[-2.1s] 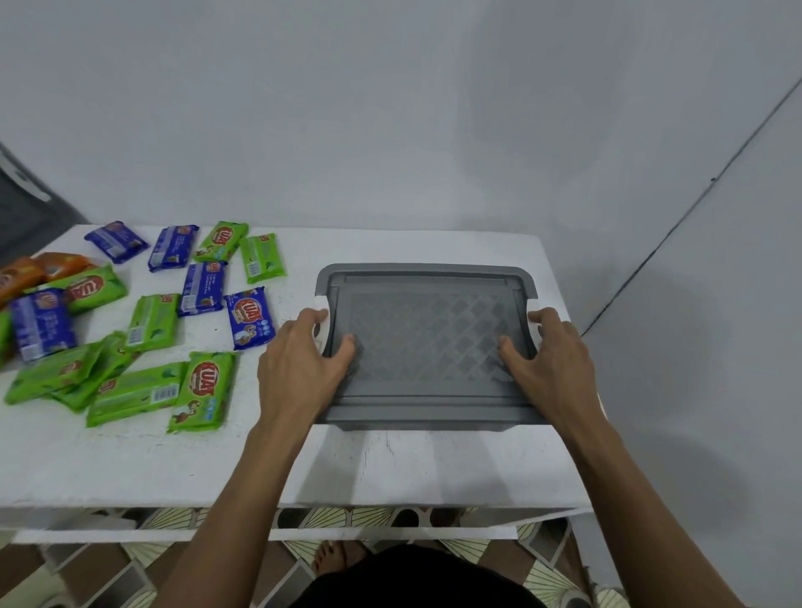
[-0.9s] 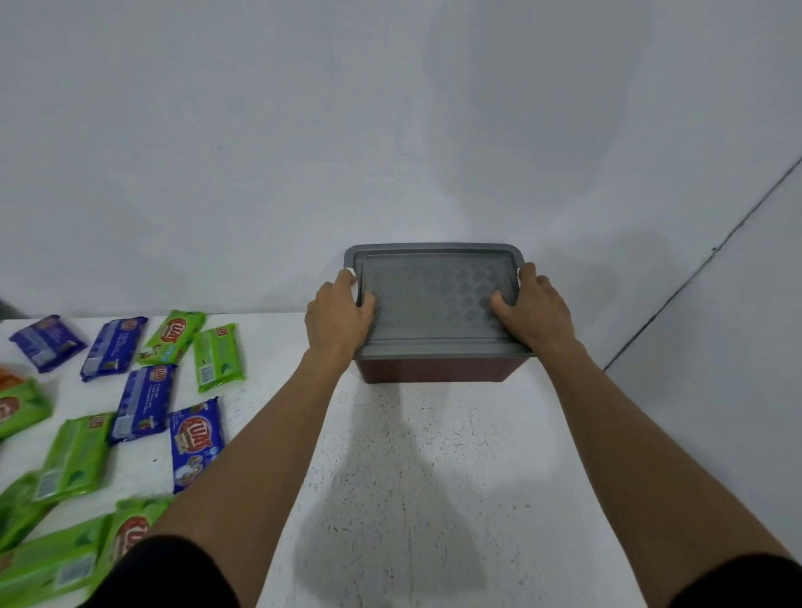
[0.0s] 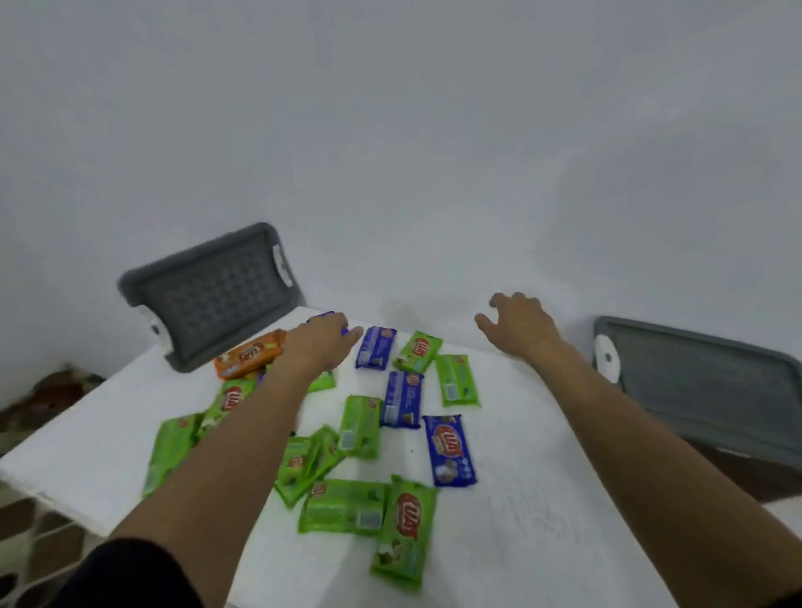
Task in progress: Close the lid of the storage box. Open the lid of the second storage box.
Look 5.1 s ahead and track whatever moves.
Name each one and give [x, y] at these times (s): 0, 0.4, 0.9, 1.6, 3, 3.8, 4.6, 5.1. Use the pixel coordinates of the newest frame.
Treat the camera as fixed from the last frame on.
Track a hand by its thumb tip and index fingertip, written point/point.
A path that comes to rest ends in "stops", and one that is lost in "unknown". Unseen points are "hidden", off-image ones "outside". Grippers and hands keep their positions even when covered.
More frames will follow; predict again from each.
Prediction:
brown storage box: [207, 291] [207, 291] [202, 282] [204, 290] [507, 509] outside outside outside
gray plastic lid: [215, 297] [215, 297] [248, 308] [238, 313] [505, 443] [600, 563] [600, 564] [608, 570]
left hand: [360, 326]/[343, 327] [159, 302]/[144, 314] [134, 295]/[112, 307] [115, 291]/[111, 307] [424, 400]/[404, 389] [524, 497]/[500, 448] [483, 500]/[487, 487] [514, 516]/[497, 500]
right hand: [480, 316]/[497, 306] [288, 280]/[305, 266] [213, 261]/[215, 228] [214, 260]/[208, 229] [601, 430]/[620, 390] outside outside outside

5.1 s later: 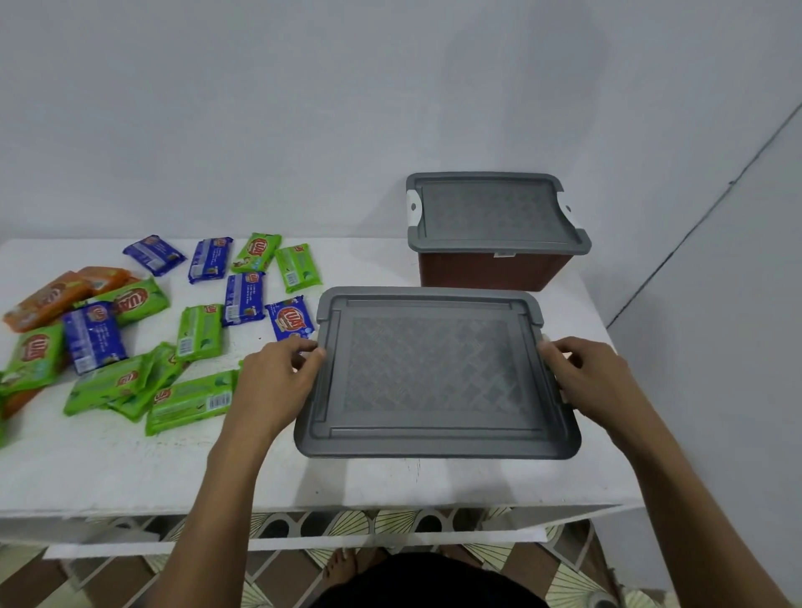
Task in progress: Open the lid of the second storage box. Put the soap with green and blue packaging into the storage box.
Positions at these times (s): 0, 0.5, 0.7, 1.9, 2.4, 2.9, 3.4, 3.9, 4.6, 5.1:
brown storage box: [435, 389] [435, 389] [435, 389] [435, 389] [435, 389] [430, 387] [438, 394] [440, 406] [446, 408] [446, 408]
gray plastic lid: [434, 370] [435, 290] [429, 263] [444, 207] [439, 253] stops
left hand: [321, 341]/[314, 337] [281, 256]/[308, 267] [253, 218]/[291, 232] [356, 232]/[354, 182] [362, 253]/[359, 243] [352, 278]/[353, 264] [344, 316]/[350, 294] [345, 327]/[351, 305] [214, 341]/[209, 320] [220, 331]/[192, 315]
right hand: [543, 340]/[540, 355] [596, 272]/[567, 275] [609, 231]/[573, 250] [528, 224]/[531, 179] [514, 258]/[516, 236] [521, 267]/[523, 261] [511, 316]/[506, 301] [513, 328]/[512, 312] [292, 293]/[298, 282] [257, 330]/[282, 300]

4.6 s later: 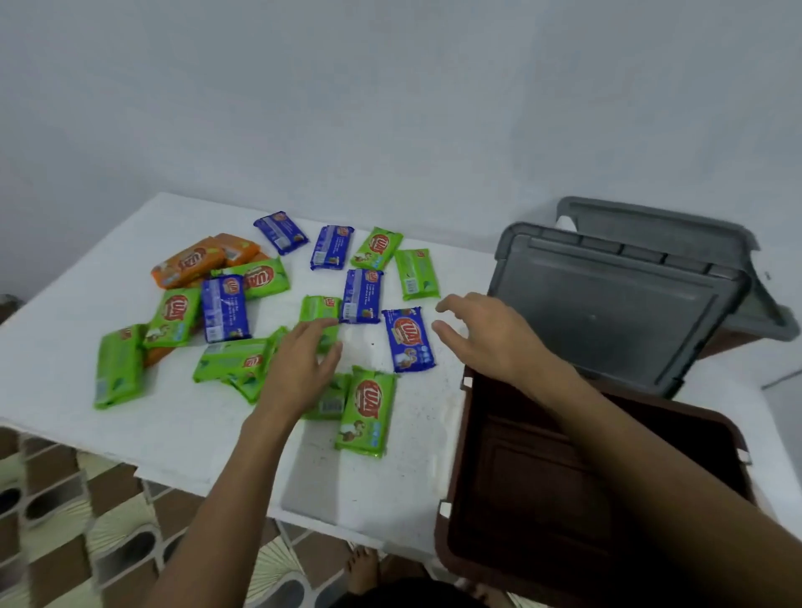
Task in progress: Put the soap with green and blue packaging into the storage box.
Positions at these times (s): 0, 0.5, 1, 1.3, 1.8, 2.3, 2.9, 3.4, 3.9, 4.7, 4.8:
blue soap packet: [409, 338] [406, 339] [407, 323] [413, 312] [504, 310] [575, 424] [502, 435] [503, 436] [511, 442] stops
green soap packet: [320, 316] [319, 317] [321, 314] [320, 294] [395, 291] [482, 339] [483, 361] [483, 363] [485, 364] [541, 396] [546, 409]
left hand: [337, 345]/[334, 321] [339, 332]/[314, 308] [341, 328]/[315, 303] [340, 308]/[312, 264] [419, 314]/[375, 260] [509, 369]/[460, 331] [502, 390]/[464, 361] [498, 393]/[467, 363] [504, 397]/[474, 363] [553, 435]/[537, 381] [538, 409]/[525, 368]
right hand: [435, 321]/[437, 306] [377, 341]/[403, 312] [394, 340]/[406, 304] [417, 319]/[414, 293] [511, 336]/[507, 292] [592, 460]/[580, 401] [524, 482]/[520, 442] [520, 465]/[512, 426] [548, 445]/[532, 417] [600, 427]/[583, 384] [606, 435]/[588, 393]

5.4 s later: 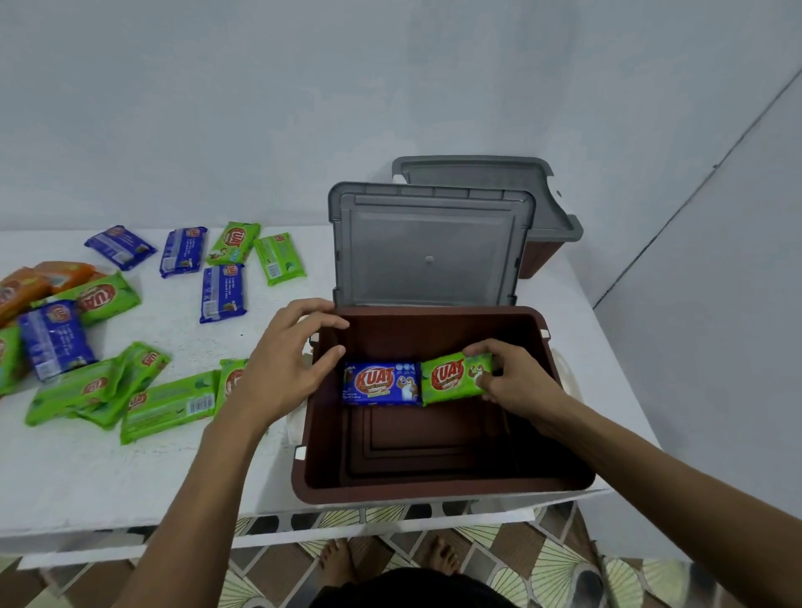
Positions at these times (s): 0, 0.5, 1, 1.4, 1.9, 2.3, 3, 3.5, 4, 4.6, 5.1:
blue soap packet: [223, 292] [223, 292] [223, 292] [223, 292] [223, 292] [213, 290] [211, 271] [247, 261] [320, 269] [392, 344] [380, 377]
green soap packet: [74, 391] [74, 391] [74, 391] [74, 391] [74, 391] [70, 390] [83, 384] [69, 335] [192, 297] [319, 289] [336, 303]
left hand: [339, 349]/[345, 326] [336, 350]/[344, 328] [332, 350]/[342, 331] [301, 351]/[309, 335] [180, 376]/[183, 358] [134, 389]/[120, 366] [102, 395]/[106, 351] [99, 357]/[84, 310] [188, 313]/[164, 274] [300, 311]/[286, 268] [318, 323]/[308, 281]
right hand: [480, 375]/[462, 353] [471, 383]/[470, 368] [474, 385]/[468, 367] [402, 321]/[401, 310] [231, 306]/[232, 299] [199, 305]/[203, 287] [219, 281]/[200, 273] [253, 248]/[249, 231] [340, 261]/[329, 233] [417, 337]/[408, 318] [399, 371]/[390, 354]

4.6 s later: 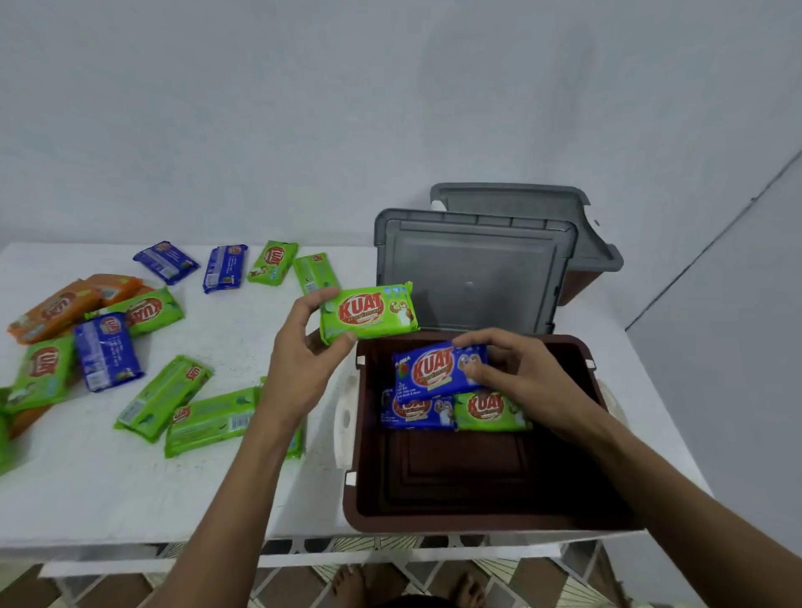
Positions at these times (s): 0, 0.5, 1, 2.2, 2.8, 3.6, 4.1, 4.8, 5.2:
blue soap packet: [440, 370] [419, 401] stops
green soap packet: [368, 312] [383, 326] [389, 325] [497, 393] [490, 403] [485, 413] stops
left hand: [351, 334]/[341, 292] [367, 346]/[360, 304] [373, 345]/[368, 301] [388, 353]/[393, 331] [384, 352]/[389, 333] [365, 354]/[370, 335] [253, 290]/[256, 281] [241, 277]/[237, 266] [238, 286]/[231, 268]
right hand: [468, 365]/[458, 345] [440, 396]/[431, 379] [451, 392]/[439, 374] [526, 386]/[512, 370] [522, 398]/[515, 384] [456, 349]/[461, 335] [317, 269]/[322, 263] [299, 289]/[298, 280] [308, 305]/[301, 290]

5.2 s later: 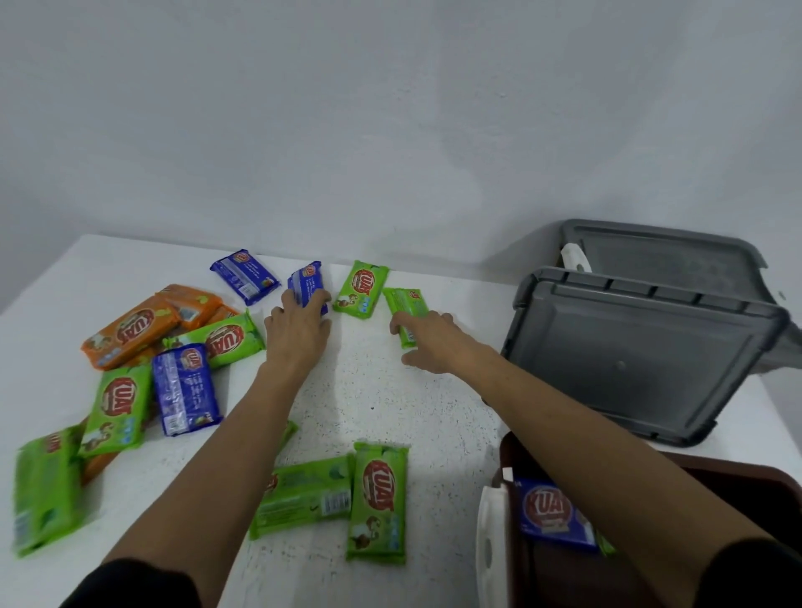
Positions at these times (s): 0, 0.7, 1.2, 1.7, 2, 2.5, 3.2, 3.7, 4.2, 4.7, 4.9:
blue soap packet: [307, 286] [346, 310] [480, 365] [574, 437] [574, 444] [572, 444] [626, 489] [669, 527] [650, 550] [584, 526] [574, 521]
green soap packet: [409, 315] [472, 332] [734, 488] outside outside outside hidden hidden hidden hidden hidden
left hand: [325, 318]/[319, 296] [345, 320]/[327, 301] [456, 367]/[449, 345] [553, 442]/[540, 408] [554, 448]/[538, 410] [552, 450]/[536, 410] [594, 472]/[605, 437] [628, 473]/[622, 416] [528, 465]/[539, 438] [527, 472]/[532, 434] [518, 465]/[532, 435]
right hand: [406, 354]/[398, 333] [477, 321]/[475, 300] [664, 398]/[646, 368] [769, 529]/[754, 490] [722, 539]/[700, 507] [683, 542]/[676, 496] [704, 498]/[701, 463] [663, 532]/[651, 451] [657, 526]/[672, 485] [594, 525]/[600, 497] [588, 529]/[587, 487]

